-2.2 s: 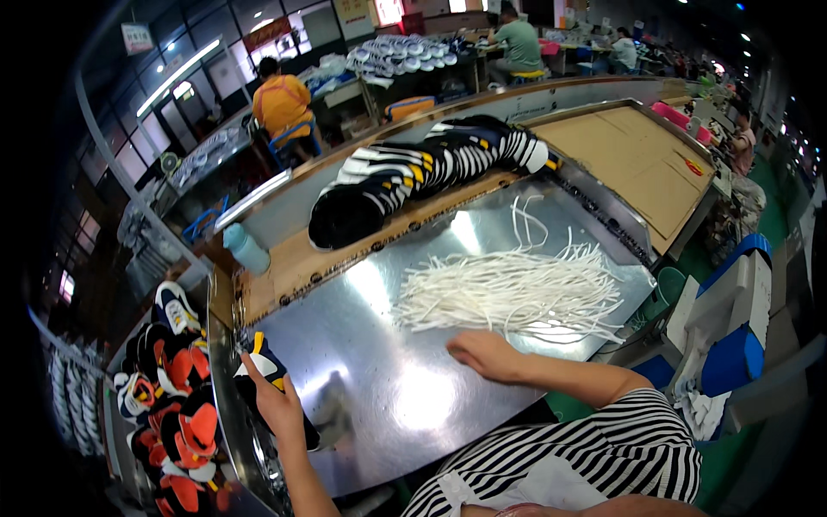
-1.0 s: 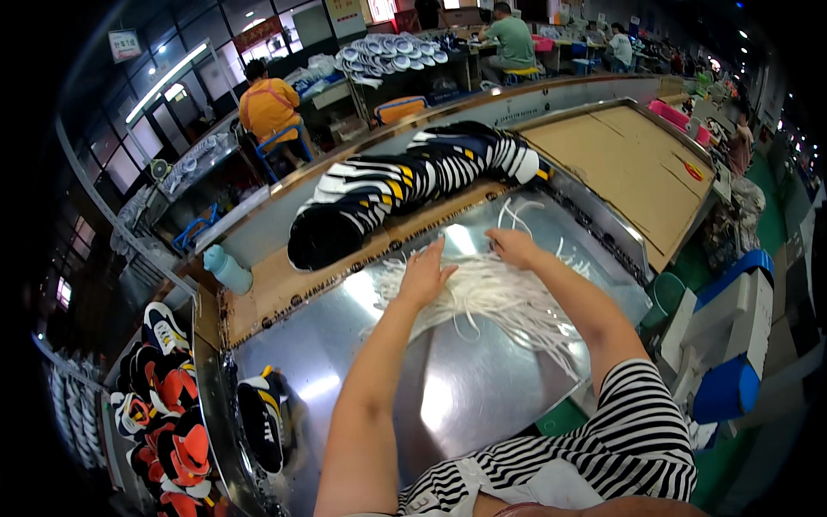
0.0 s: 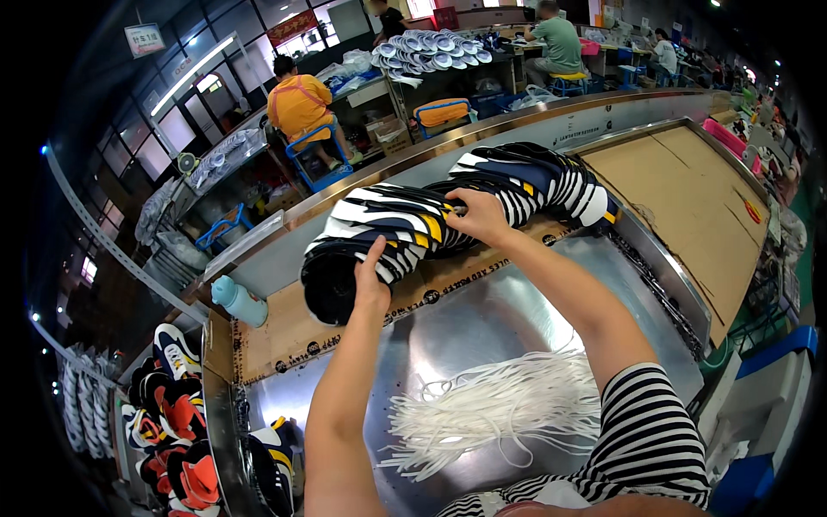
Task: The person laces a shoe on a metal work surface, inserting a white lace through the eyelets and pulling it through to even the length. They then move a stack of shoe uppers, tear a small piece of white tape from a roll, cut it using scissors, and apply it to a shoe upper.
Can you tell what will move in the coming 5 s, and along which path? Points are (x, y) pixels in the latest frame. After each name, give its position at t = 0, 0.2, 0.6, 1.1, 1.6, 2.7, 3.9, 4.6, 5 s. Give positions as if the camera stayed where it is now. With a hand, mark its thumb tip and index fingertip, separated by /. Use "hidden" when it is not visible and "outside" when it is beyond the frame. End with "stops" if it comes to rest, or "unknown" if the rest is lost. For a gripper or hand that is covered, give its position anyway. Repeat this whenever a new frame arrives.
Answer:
stack of black, white and yellow shoe uppers: (377, 239) (360, 288) (415, 370) (403, 375) stops
stack of navy and white shoe uppers: (532, 181) (532, 181) (532, 181) (507, 192) (508, 244) (487, 252) stops
left hand: (378, 241)/(379, 235) (340, 298)/(353, 289) (362, 427)/(369, 422) (484, 203)/(468, 213) (472, 258)/(465, 260) (390, 459)/(364, 440) outside outside outside
right hand: (448, 219)/(448, 200) (440, 271)/(438, 245) (530, 297)/(533, 270) (574, 190)/(582, 176) (580, 241)/(579, 215) (533, 452)/(530, 434) outside outside outside

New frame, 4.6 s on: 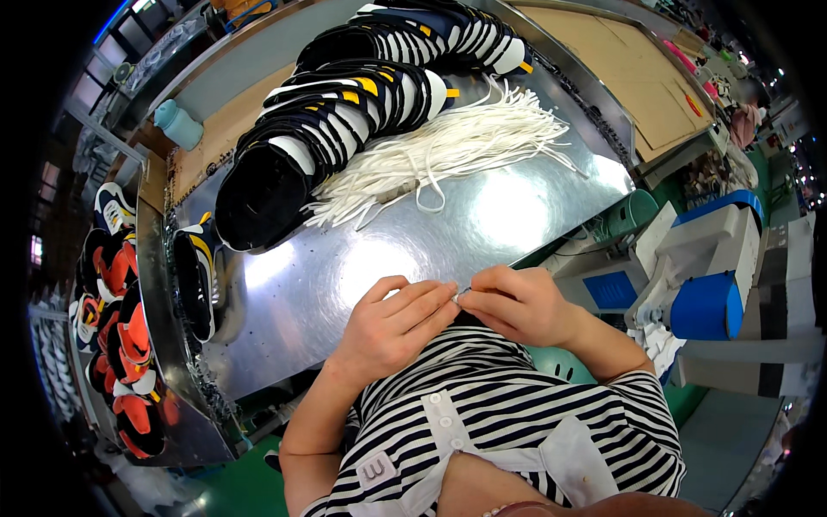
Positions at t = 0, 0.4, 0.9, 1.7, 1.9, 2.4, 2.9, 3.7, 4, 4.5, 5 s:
small greyish-white strip of used tape: (460, 296) (473, 288) (511, 277) (477, 285) (480, 300) (477, 290) (482, 266) (507, 290) (459, 265) hidden hidden
left hand: (438, 325)/(451, 305) (458, 317)/(470, 296) (472, 332)/(503, 281) (451, 298)/(466, 289) (453, 297)/(466, 303) (445, 286)/(457, 276) (449, 298)/(459, 282) (401, 247)/(446, 251) (418, 236)/(458, 231) (435, 238)/(492, 234) (408, 208)/(445, 185)
right hand: (472, 312)/(466, 299) (484, 292)/(488, 278) (536, 279)/(541, 271) (493, 292)/(488, 285) (499, 304)/(490, 302) (497, 308)/(488, 328) (513, 250)/(502, 273) (524, 264)/(525, 296) (474, 273)/(468, 262) (467, 268)/(478, 229) (437, 345)/(445, 250)

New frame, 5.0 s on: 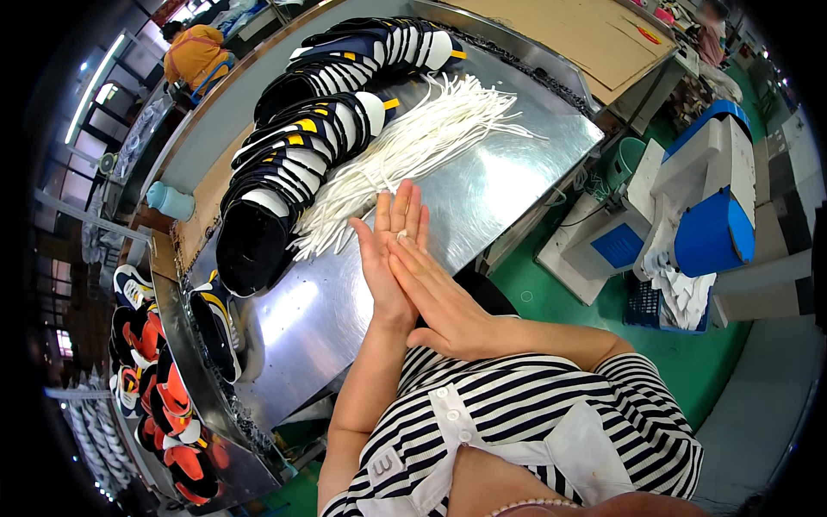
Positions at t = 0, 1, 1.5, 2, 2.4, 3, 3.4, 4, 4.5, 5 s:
wooden drawer: hidden hidden hidden hidden (523, 227) (554, 220) stops
roll of white tape: hidden hidden hidden hidden hidden hidden hidden hidden (542, 220) (397, 275)
left hand: (348, 225)/(391, 193) (328, 391)/(329, 368) (340, 385)/(343, 376) (375, 383)/(372, 368) (415, 315)/(436, 267) (547, 311)/(560, 286) (554, 332)/(570, 306) (551, 329)/(568, 303) (505, 259)/(477, 205) (403, 263)/(383, 233)
right hand: (404, 342)/(396, 253) (385, 361)/(371, 359) (408, 280)/(409, 276) (483, 280)/(480, 271) (546, 198)/(561, 183) (578, 248)/(583, 232) (590, 232)/(585, 226) (579, 194)/(577, 189) (553, 232)/(549, 207) (443, 275)/(423, 243)

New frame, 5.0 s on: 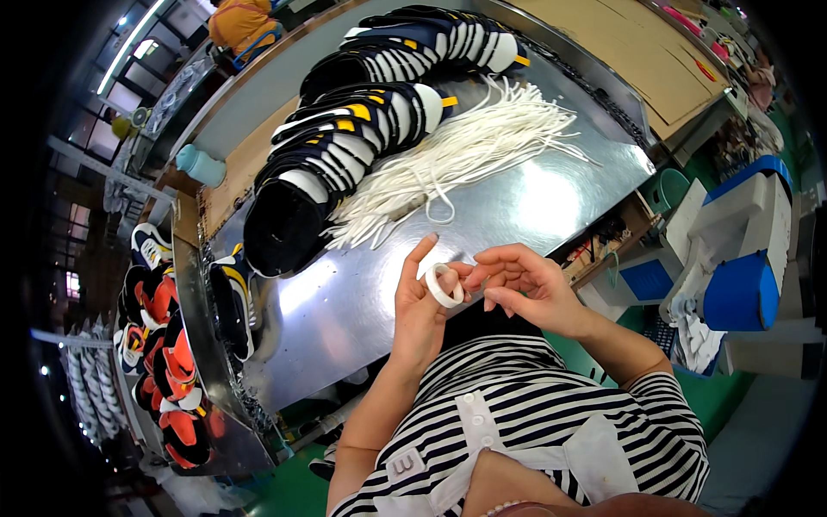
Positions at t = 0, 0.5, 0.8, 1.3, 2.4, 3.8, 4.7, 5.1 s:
roll of white tape: (443, 284) (438, 286) (432, 271) (423, 277) (416, 296) (416, 325) (412, 319) (413, 309)
left hand: (453, 275)/(433, 238) (437, 284)/(401, 244) (438, 296)/(383, 253) (418, 295)/(374, 256) (417, 309)/(379, 265) (412, 340)/(420, 319) (415, 337)/(419, 307) (408, 333)/(412, 294)
right hand: (491, 295)/(476, 259) (453, 301)/(439, 268) (447, 279)/(440, 257) (439, 299)/(419, 278) (434, 296)/(419, 287) (421, 307)/(417, 305) (438, 318)/(409, 302) (426, 318)/(398, 292)

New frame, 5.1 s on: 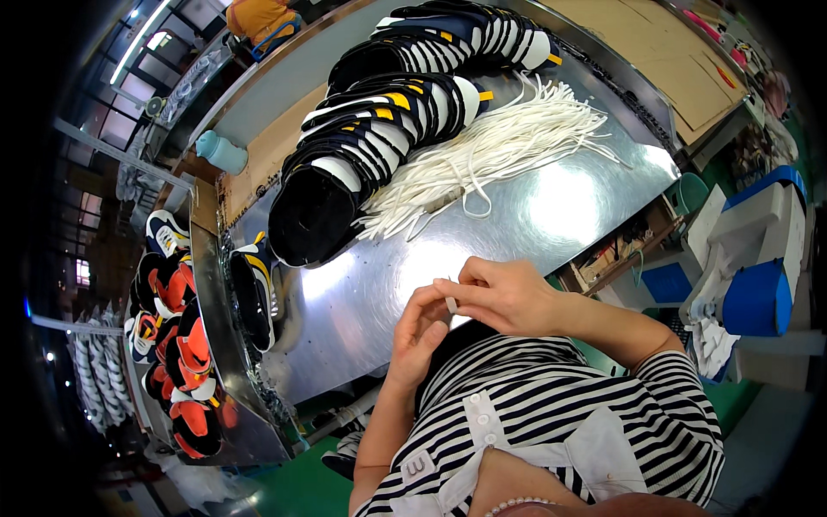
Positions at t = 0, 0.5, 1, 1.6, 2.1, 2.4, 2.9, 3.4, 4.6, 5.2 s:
roll of white tape: (451, 302) (448, 275) (450, 274) (473, 273) (469, 284) (471, 287) (480, 292) (459, 245) (454, 292) (474, 300)
left hand: (446, 327)/(450, 287) (412, 309)/(434, 268) (383, 281)/(427, 259) (346, 260)/(413, 228) (421, 282)/(426, 234) (416, 281)/(429, 244) (435, 285)/(451, 261) (435, 306)/(461, 292) (359, 260)/(420, 228) (420, 259)/(441, 240)
right hand: (464, 312)/(438, 285) (453, 290)/(457, 269) (464, 298)/(468, 288) (464, 288)/(470, 280) (466, 305)/(467, 304) (474, 311)/(470, 310) (486, 323)/(475, 312) (486, 209)/(443, 240) (468, 311)/(462, 303) (481, 318)/(463, 311)

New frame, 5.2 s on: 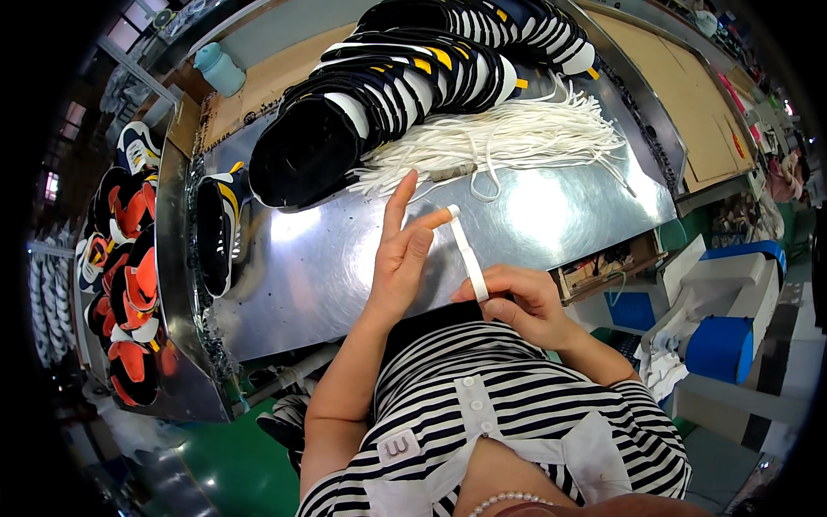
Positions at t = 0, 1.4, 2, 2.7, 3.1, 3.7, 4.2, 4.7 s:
roll of white tape: (478, 284) (480, 256) (478, 193) (467, 200) (452, 261) (457, 290) (470, 240) (451, 242)
left hand: (426, 228)/(449, 213) (391, 236)/(443, 238) (419, 274)/(465, 292) (407, 301)/(460, 287) (375, 245)/(426, 214) (400, 249)/(429, 227) (445, 286)/(452, 265) (444, 294)/(457, 273)
right hand: (481, 305)/(464, 294) (486, 279)/(483, 265) (481, 213)/(468, 192) (473, 230)/(451, 198) (449, 295)/(433, 273) (468, 336)/(433, 304) (499, 254)/(445, 234) (476, 230)/(444, 240)

